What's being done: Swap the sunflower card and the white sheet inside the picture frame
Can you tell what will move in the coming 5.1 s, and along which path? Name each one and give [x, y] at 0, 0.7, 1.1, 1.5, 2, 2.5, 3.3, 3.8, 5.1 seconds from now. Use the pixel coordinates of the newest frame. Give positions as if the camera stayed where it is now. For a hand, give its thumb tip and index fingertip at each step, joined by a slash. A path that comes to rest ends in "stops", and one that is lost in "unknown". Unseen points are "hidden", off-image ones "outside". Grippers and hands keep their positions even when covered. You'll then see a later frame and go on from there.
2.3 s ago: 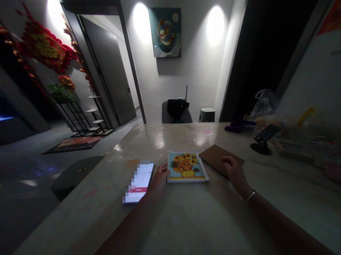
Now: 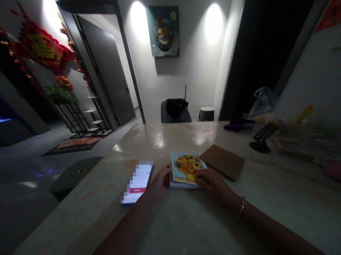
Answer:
white picture frame: [188, 171] [190, 171] [190, 173] [188, 175] [189, 179] [188, 179] [188, 179] [187, 178] [185, 179]
sunflower card with white back: [188, 169] [191, 168] [191, 164] [205, 156] [195, 159] [190, 169] [189, 175] [187, 176] [185, 177]
left hand: [176, 169]/[179, 163] [184, 173]/[179, 166] [181, 176]/[177, 166] [172, 179]/[172, 165] [173, 167]/[176, 177] [175, 170]/[174, 172] [170, 175]/[171, 166] [170, 174]/[172, 170] [166, 180]/[170, 172]
right hand: [199, 182]/[196, 176] [195, 187]/[192, 175] [199, 178]/[196, 176] [210, 165]/[211, 166] [203, 170]/[202, 170] [201, 172]/[199, 173] [206, 172]/[203, 171] [202, 175]/[200, 177] [202, 182]/[197, 172]

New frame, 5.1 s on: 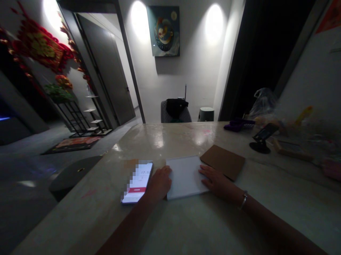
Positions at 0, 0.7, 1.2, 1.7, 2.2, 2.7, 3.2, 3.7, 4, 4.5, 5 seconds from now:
brown backing board with stand: [223, 161] [223, 161] [222, 161] [220, 158] [215, 144] [193, 164] [191, 171] [193, 170] [192, 172] [190, 174] [188, 174]
sunflower card with white back: [186, 176] [187, 177] [187, 177] [187, 177] [187, 174] [183, 182] hidden hidden hidden hidden hidden
left hand: [167, 179]/[171, 171] [176, 190]/[173, 172] [171, 180]/[169, 169] [171, 179]/[167, 169] [172, 180]/[170, 169] [172, 179]/[172, 170] [172, 179]/[172, 168] [173, 178]/[174, 167] [173, 178]/[174, 168] [174, 181]/[174, 169] [177, 186]/[174, 170]
right hand: [203, 181]/[199, 171] [210, 183]/[201, 172] [226, 162]/[228, 155] [231, 158]/[238, 153] [227, 156]/[229, 149] [216, 167]/[210, 163] [215, 161]/[209, 162] [210, 166]/[207, 161] [208, 168]/[206, 162] [210, 170]/[204, 165] unknown

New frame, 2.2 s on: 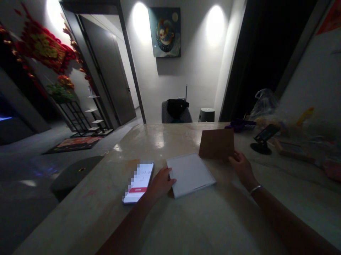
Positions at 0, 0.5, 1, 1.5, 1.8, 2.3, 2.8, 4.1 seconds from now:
brown backing board with stand: [217, 145] [196, 164] [194, 170] [195, 170] [195, 172] [193, 174] stops
sunflower card with white back: [190, 174] [185, 182] hidden hidden hidden hidden hidden hidden
left hand: [174, 179]/[172, 169] [175, 179]/[175, 170] [175, 178]/[174, 168] [176, 177]/[177, 167] [176, 177]/[176, 168] [177, 180]/[177, 169] [180, 185]/[177, 170] [174, 184]/[180, 174]
right hand: [229, 156]/[232, 149] [218, 167]/[212, 163] [218, 161]/[211, 162] [212, 166]/[209, 161] [211, 168]/[208, 162] [212, 170]/[206, 165] unknown

